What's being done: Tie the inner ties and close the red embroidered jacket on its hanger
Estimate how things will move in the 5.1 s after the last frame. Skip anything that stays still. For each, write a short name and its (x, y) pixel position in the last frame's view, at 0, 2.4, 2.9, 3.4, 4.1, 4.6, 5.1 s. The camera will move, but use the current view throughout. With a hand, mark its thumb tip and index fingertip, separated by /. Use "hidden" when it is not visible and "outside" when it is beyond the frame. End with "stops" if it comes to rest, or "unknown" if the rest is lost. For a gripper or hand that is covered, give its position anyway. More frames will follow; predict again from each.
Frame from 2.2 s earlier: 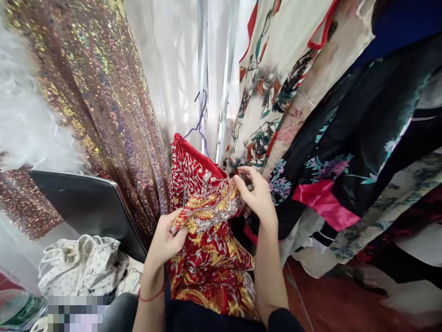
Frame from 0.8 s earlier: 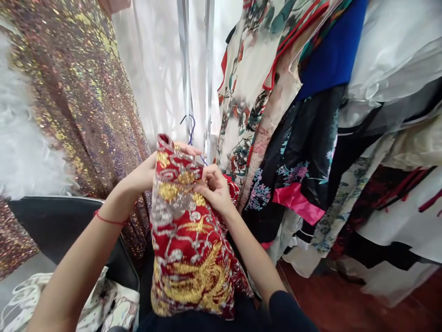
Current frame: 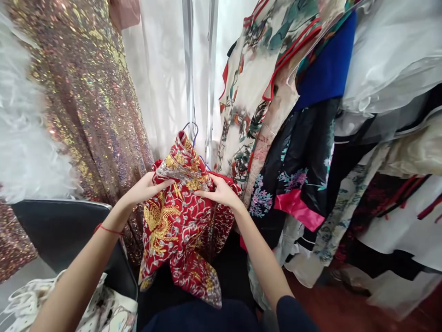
red and gold embroidered jacket: (181, 217) (83, 224) (78, 226) (82, 229) (55, 225) stops
red embroidered skirt with ties: (222, 221) (222, 221) (222, 221) (222, 221) (190, 210) (193, 214) (194, 217)
left hand: (176, 184)/(177, 181) (57, 193)/(59, 195) unknown
right hand: (194, 195)/(195, 176) (79, 252)/(80, 251) (93, 241)/(87, 234) (89, 242)/(87, 236) (133, 234)/(135, 232) (173, 190)/(175, 190) (182, 192)/(181, 198)

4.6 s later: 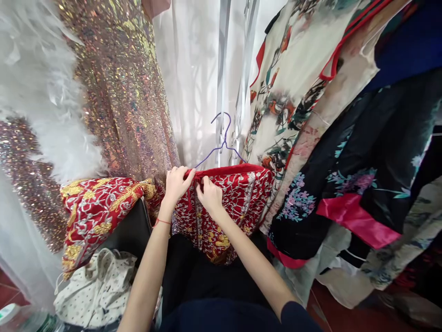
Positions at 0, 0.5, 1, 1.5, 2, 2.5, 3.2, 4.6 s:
left hand: (194, 171)/(190, 178) (193, 173)/(192, 179) (197, 180)/(194, 180) (182, 190)/(195, 175) (198, 182)/(196, 174) (199, 174)/(194, 180) (202, 172)/(192, 182) (196, 170)/(186, 178)
right hand: (199, 183)/(200, 183) (210, 186)/(208, 192) (234, 195)/(234, 198) (215, 181)/(216, 192) (212, 191)/(213, 192) (198, 183)/(199, 186) (199, 199)/(202, 206) (243, 180)/(245, 176)

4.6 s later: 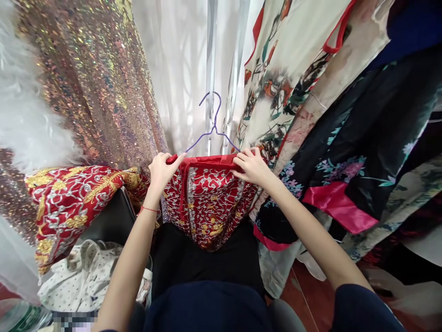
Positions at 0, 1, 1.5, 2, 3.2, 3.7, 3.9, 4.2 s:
red embroidered skirt with ties: (209, 198) (207, 191) (203, 188) (222, 210) (209, 225) (206, 177) (206, 119) (178, 123)
left hand: (181, 158)/(170, 167) (165, 158)/(159, 156) unknown
right hand: (232, 169)/(233, 165) (260, 165)/(257, 162) (264, 166)/(263, 165) (269, 184)/(272, 186) (230, 231)/(244, 245) (204, 219)/(220, 161) (167, 194)/(203, 154) (179, 171)/(181, 152)

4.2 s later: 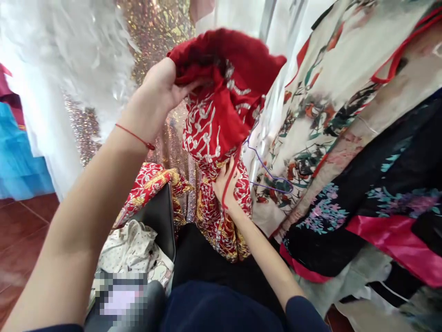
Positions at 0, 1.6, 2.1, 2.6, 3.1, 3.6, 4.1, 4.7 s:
red embroidered skirt with ties: (221, 134) (128, 206) (114, 210) (101, 217) (81, 209) (142, 156) (197, 173) (221, 218)
right hand: (215, 174)/(219, 158) (139, 194)/(131, 180) (123, 180)/(130, 176) (135, 202)/(127, 170) (94, 189)/(55, 177) (164, 142)/(157, 128) (211, 168)/(209, 142) (226, 242)/(218, 241)

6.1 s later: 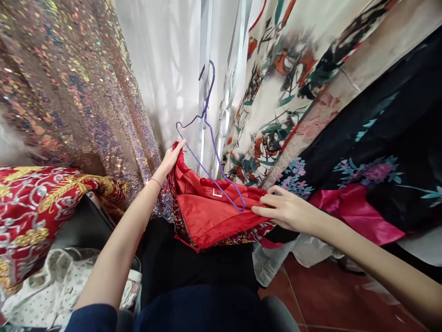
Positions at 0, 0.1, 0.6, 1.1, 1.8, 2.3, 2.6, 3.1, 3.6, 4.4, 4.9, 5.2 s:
red embroidered skirt with ties: (214, 214) (215, 212) (215, 202) (212, 198) (206, 184) (201, 187) (196, 188) (186, 172) (195, 174) (196, 175) (196, 176) (206, 180)
left hand: (182, 142)/(182, 151) (190, 145)/(186, 149) (178, 161)/(172, 167) (173, 160)/(168, 167) (175, 170)/(171, 175) (167, 173)/(163, 170) (146, 167)/(148, 177) (121, 129)/(126, 139) (152, 153)/(146, 140) (136, 149)/(135, 158) (133, 145)/(134, 164) (136, 136)/(144, 132)
right hand: (264, 210)/(251, 212) (265, 206)/(250, 207) (263, 190)/(251, 190) (260, 191)/(251, 191) (245, 143)/(235, 146) (219, 144)/(216, 129) (222, 144)/(217, 128) (227, 144)/(222, 127) (229, 145)/(223, 131) (220, 175)/(211, 176) (205, 159)/(212, 158) (181, 150)/(180, 154)

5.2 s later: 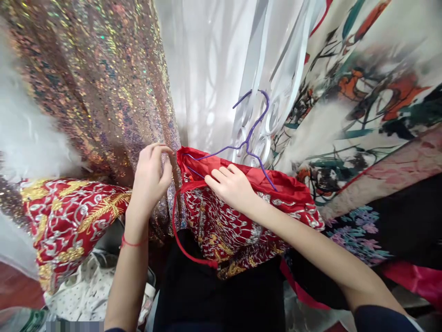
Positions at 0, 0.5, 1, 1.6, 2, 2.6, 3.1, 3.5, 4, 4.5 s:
red embroidered skirt with ties: (238, 217) (236, 214) (231, 207) (226, 198) (235, 193) (244, 201) (246, 200) (246, 197) (244, 199) (242, 197)
left hand: (169, 163)/(177, 158) (183, 167)/(183, 166) (190, 163)/(181, 163) (194, 173)/(189, 174) (197, 162)/(190, 171) (199, 163)/(194, 170) (199, 162)/(194, 171) (200, 163)/(193, 171) stops
right hand: (213, 178)/(210, 180) (205, 170)/(204, 171) (208, 161)/(204, 164) (199, 165)/(195, 165) (204, 173)/(200, 173) (196, 209)/(196, 214) (198, 210)/(197, 214) (196, 211)/(197, 216) stops

